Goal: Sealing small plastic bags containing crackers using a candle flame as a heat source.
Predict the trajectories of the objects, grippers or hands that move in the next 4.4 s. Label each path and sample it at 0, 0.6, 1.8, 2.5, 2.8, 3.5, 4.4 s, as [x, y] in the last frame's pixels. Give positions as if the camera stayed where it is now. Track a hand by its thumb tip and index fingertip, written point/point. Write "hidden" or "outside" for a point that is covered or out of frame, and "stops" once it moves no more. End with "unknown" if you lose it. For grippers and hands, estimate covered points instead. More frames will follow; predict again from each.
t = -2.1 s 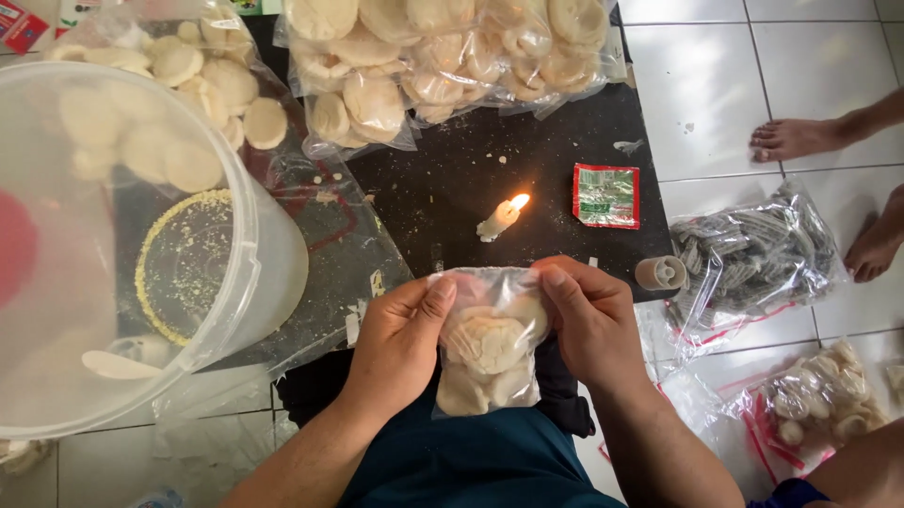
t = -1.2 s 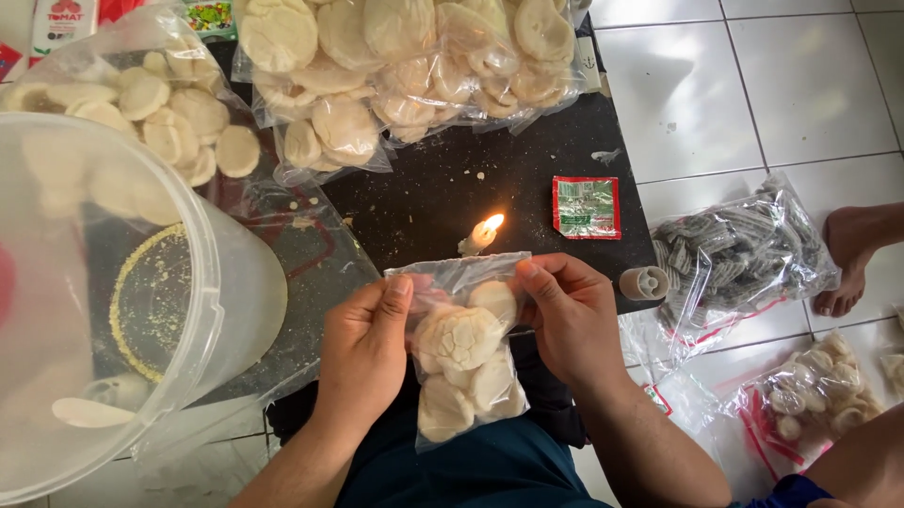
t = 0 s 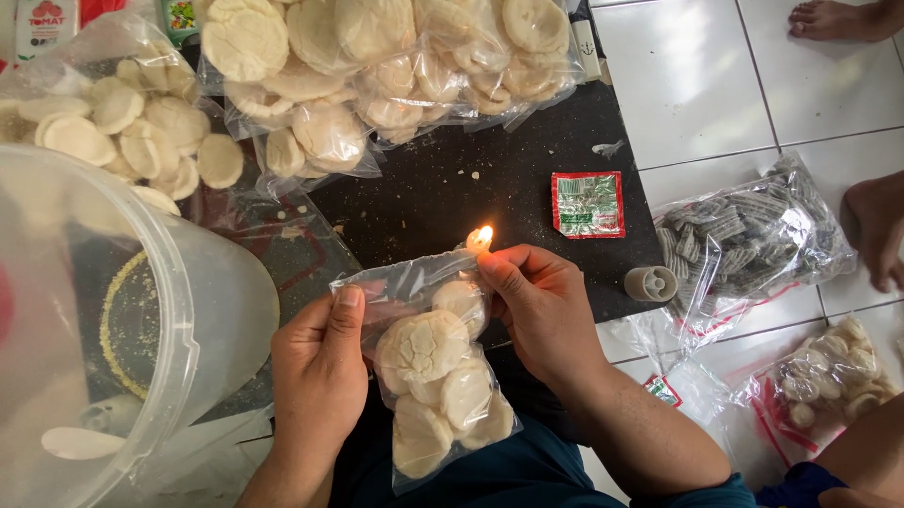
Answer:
small clear bag of crackers: [435, 367] [439, 363] [489, 352] [519, 349] [528, 347] [551, 347] [561, 347]
left hand: [350, 290]/[386, 294] [361, 280]/[402, 292] [415, 269]/[448, 275] [447, 260]/[477, 267] [458, 256]/[486, 269] [489, 250]/[513, 261] [507, 257]/[527, 263]
right hand: [490, 258]/[481, 278] [501, 251]/[495, 275] [549, 246]/[545, 261] [581, 238]/[572, 255] [592, 241]/[584, 258] [621, 245]/[611, 258] [645, 252]/[637, 265]

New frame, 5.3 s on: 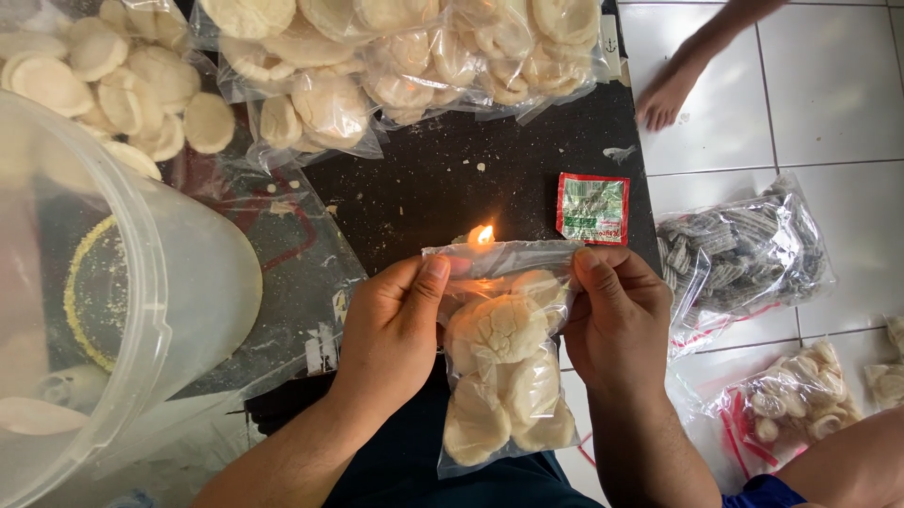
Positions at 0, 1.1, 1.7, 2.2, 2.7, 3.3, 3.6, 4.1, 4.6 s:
small clear bag of crackers: [504, 356] [448, 364] [422, 364] [460, 388] [463, 404] [473, 434] [476, 453] [462, 444] [469, 449]
left hand: [441, 255]/[468, 261] [370, 276]/[399, 279] [339, 300]/[368, 297] [398, 349]/[428, 335] [419, 370]/[441, 352] [447, 400]/[467, 378] [455, 421]/[466, 409] [427, 403]/[451, 379] [411, 388]/[436, 371]
right hand: [591, 252]/[580, 265] [522, 252]/[513, 272] [493, 269]/[486, 295] [551, 358]/[546, 287] [525, 389]/[542, 314] [479, 411]/[487, 353] [451, 439]/[462, 381] [496, 410]/[496, 360] [530, 507]/[529, 400]

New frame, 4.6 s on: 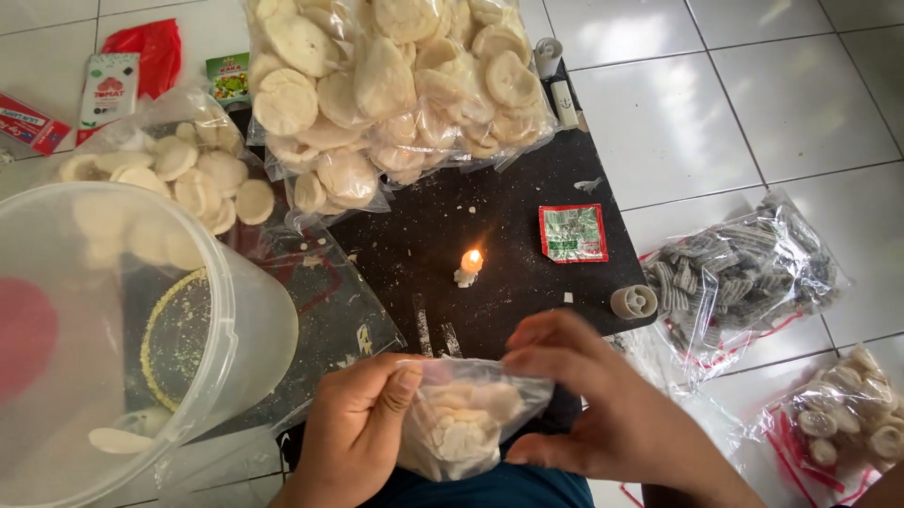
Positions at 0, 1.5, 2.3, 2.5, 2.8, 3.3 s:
small clear bag of crackers: [463, 416] [471, 477] [575, 490] [537, 464] outside outside
red and green label packet: [572, 233] [572, 233] [560, 234] [582, 242] [488, 345] [309, 330]
left hand: [413, 371]/[436, 365] [467, 459]/[496, 458] outside/[563, 456] outside/[518, 427] outside/[461, 503] outside
right hand: [516, 457]/[504, 367] [527, 424]/[532, 442] [553, 262]/[556, 200] [567, 258]/[574, 236] [468, 354]/[467, 334] [322, 354]/[282, 338]

